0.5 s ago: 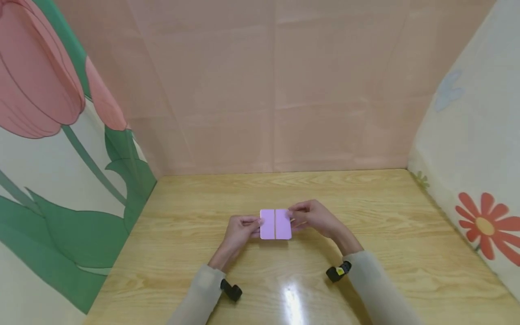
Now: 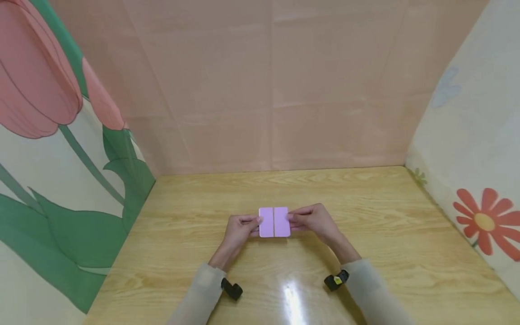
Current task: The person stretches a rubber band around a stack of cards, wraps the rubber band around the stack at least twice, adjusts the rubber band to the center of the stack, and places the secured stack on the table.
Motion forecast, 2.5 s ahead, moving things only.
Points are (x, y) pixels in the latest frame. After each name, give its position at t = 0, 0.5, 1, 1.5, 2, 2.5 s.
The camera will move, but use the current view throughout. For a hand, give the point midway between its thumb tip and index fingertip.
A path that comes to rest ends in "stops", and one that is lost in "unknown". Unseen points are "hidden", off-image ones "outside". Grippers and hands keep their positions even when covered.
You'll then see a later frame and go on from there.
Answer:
pink card stack with rubber band: (274, 222) (275, 220) (275, 215) (274, 209) stops
left hand: (272, 220) (273, 220) (274, 214) (273, 209) (273, 204) (272, 204)
right hand: (298, 217) (297, 216) (298, 212) (295, 205) stops

